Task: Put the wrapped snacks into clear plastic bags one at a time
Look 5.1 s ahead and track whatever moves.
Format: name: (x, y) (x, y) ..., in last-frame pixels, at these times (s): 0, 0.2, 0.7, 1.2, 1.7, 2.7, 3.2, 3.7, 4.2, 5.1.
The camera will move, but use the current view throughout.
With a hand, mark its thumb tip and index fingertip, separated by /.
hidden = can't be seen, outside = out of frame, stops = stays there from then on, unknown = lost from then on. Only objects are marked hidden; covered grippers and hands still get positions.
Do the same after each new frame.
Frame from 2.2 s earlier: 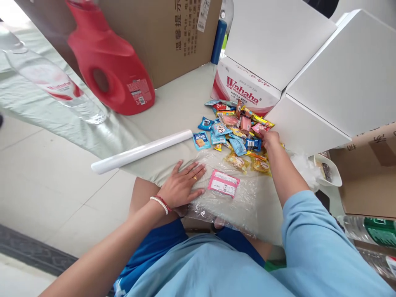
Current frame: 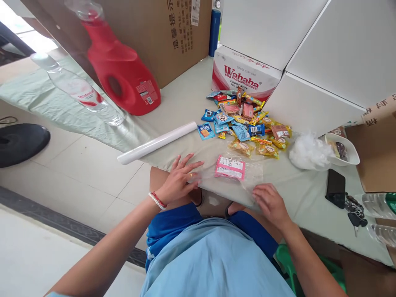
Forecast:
clear plastic sheet: (229, 173) (229, 168) (224, 164) (230, 167) (232, 169) (230, 170) (232, 170) (235, 169) (237, 170) (231, 177)
pink snack packet: (230, 167) (230, 167) (230, 167) (230, 167) (230, 167) (230, 167) (230, 167) (230, 167) (230, 167) (229, 177)
left hand: (196, 179)/(203, 175) (201, 162)/(201, 164) (195, 146)/(197, 151) (201, 153)/(200, 157) (222, 159)/(211, 164) (213, 164)/(206, 164) (206, 169)/(207, 172) (225, 174)/(229, 171) (226, 173)/(230, 165) (206, 161)/(208, 161)
right hand: (256, 196)/(250, 189) (259, 168)/(257, 171) (236, 173)/(229, 169) (227, 179)/(219, 169) (227, 181)/(220, 171) (229, 173)/(222, 168) (231, 168)/(224, 161) (233, 160)/(229, 155) (231, 147)/(229, 148) (230, 179)/(218, 177)

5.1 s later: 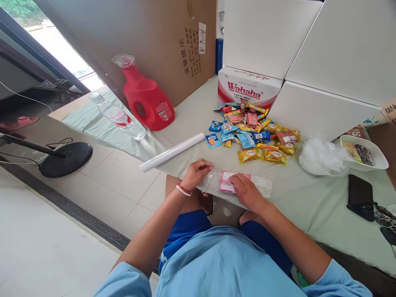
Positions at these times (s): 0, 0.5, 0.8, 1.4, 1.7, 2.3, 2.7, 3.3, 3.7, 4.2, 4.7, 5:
clear plastic sheet: (236, 183) (238, 184) (236, 183) (240, 182) (241, 184) (234, 177) (247, 169) outside (348, 146) (358, 144) (360, 146) (362, 148)
pink snack packet: (234, 182) (234, 183) (232, 182) (235, 180) (236, 181) (233, 177) (247, 169) outside (349, 145) (359, 144) (361, 146) (362, 148)
clear plastic sheet: hidden hidden hidden hidden hidden hidden hidden hidden hidden hidden (343, 137) (299, 169)
left hand: (212, 168)/(214, 168) (215, 173)/(213, 173) (213, 182)/(212, 183) (238, 194)/(237, 181) (233, 192)/(237, 181) (218, 187)/(224, 184) (231, 184)/(239, 179) (225, 171)/(224, 168) (224, 170)/(224, 168) (224, 170)/(224, 169) (222, 170)/(223, 169) (242, 176)/(240, 171)
right hand: (236, 185)/(224, 183) (235, 190)/(220, 189) (233, 196)/(223, 190) (258, 182)/(260, 178) (258, 178)/(256, 179) (222, 188)/(226, 173) (245, 173)/(247, 165) outside (353, 140)/(359, 137) (364, 135)/(357, 134) (348, 140)/(347, 143) (311, 176)/(308, 177)

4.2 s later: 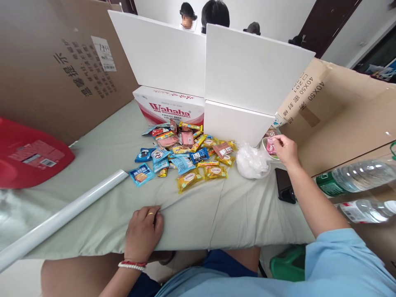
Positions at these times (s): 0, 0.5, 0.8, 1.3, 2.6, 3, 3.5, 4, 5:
clear plastic sheet: hidden (257, 147) (228, 191) (233, 198) (196, 227) (192, 231) (189, 243) (189, 219) (174, 228)
left hand: (158, 213)/(161, 209) (155, 214)/(159, 210) (173, 220)/(173, 212) (188, 223)/(191, 223) (188, 234)/(184, 214) (169, 220)/(178, 229) (176, 226)/(192, 216) (147, 216)/(150, 211) (172, 239)/(174, 242)
right hand: (272, 139)/(269, 138) (259, 149)/(261, 150) (237, 195)/(239, 193) (240, 197)/(244, 195) (213, 219)/(215, 213) (213, 218)/(215, 213) (193, 228)/(196, 223) (229, 219)/(229, 217) (193, 216)/(196, 212)

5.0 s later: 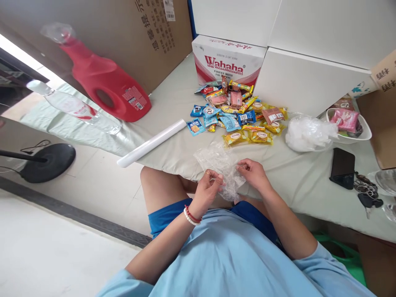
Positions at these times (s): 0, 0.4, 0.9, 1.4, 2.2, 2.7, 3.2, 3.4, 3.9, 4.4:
clear plastic sheet: (222, 169) (225, 172) (223, 167) (235, 174) (227, 176) (209, 171) stops
light blue snack packet: (230, 123) (230, 123) (230, 123) (230, 123) (230, 123) (230, 123) (245, 124) (224, 164) (230, 170) (230, 170)
dark blue snack packet: (246, 119) (246, 119) (246, 119) (246, 119) (246, 119) (246, 119) (246, 119) (246, 119) (243, 117) (251, 128)
left hand: (223, 174)/(222, 178) (225, 176)/(222, 179) (185, 181)/(183, 179) (220, 168)/(221, 158) (212, 164)/(216, 152) (211, 160)/(215, 148) stops
right hand: (236, 167)/(237, 165) (248, 163)/(248, 164) (260, 159)/(262, 164) (267, 168)/(265, 169) (260, 204)/(259, 201) (250, 141)/(250, 141) (243, 130)/(242, 121) (230, 170)/(224, 164) (250, 120)/(243, 110) (248, 134)/(251, 123)

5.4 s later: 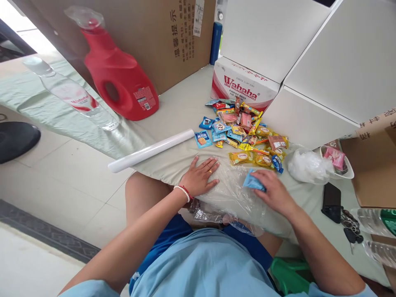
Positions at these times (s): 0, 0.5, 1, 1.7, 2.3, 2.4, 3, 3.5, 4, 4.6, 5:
clear plastic sheet: (230, 198) (230, 198) (230, 198) (230, 198) (230, 198) (230, 198) (230, 198) (230, 198) (230, 198) (230, 198) (238, 199)
light blue snack packet: (254, 181) (284, 176) stops
yellow packet with black stripe: hidden (233, 142) (236, 143) (233, 199) (230, 189) (230, 189) (230, 189) (230, 189) hidden hidden hidden
yellow packet with black stripe: hidden hidden hidden (248, 144) (248, 144) (247, 145) (249, 130) (235, 176) (231, 183) (230, 188) (232, 189)
left hand: (218, 180)/(221, 164) (218, 180)/(220, 164) (219, 181)/(221, 164) (219, 183)/(221, 164) (219, 181)/(221, 164) (219, 182)/(221, 164) (219, 182)/(221, 164) (218, 182)/(221, 165) (219, 182)/(221, 165) (218, 181)/(221, 164) (209, 204)/(218, 180)
right hand: (254, 186)/(249, 173) (234, 147)/(235, 140) (239, 144)/(239, 143) (238, 208)/(232, 193) (236, 181)/(236, 168) (245, 155)/(245, 148) (249, 132)/(246, 128) (235, 171)/(228, 171) (226, 190)/(226, 175) (228, 199)/(224, 180) (246, 212)/(246, 195)

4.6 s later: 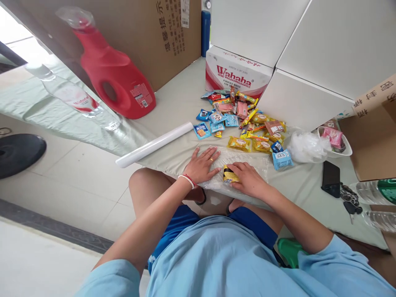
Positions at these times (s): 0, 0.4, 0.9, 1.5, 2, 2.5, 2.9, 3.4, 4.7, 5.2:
clear plastic sheet: (236, 176) (234, 177) (233, 170) (234, 170) (240, 175) (231, 175) (228, 173) (227, 173) (240, 183) (230, 173)
left hand: (220, 168)/(221, 153) (213, 187)/(219, 167) (210, 164)/(208, 168) (203, 154)/(202, 149) (233, 174)/(236, 170) (227, 171)/(232, 172) (219, 162)/(223, 161) (224, 164)/(217, 163) (231, 192)/(241, 179) (227, 187)/(233, 176)
right hand: (231, 183)/(226, 166) (248, 193)/(248, 179) (256, 173)/(253, 173) (265, 165)/(262, 163) (241, 160)/(240, 160) (239, 176)/(228, 168) (236, 180)/(224, 175) (232, 180)/(224, 177) (253, 188)/(254, 189) (234, 168)/(233, 168)

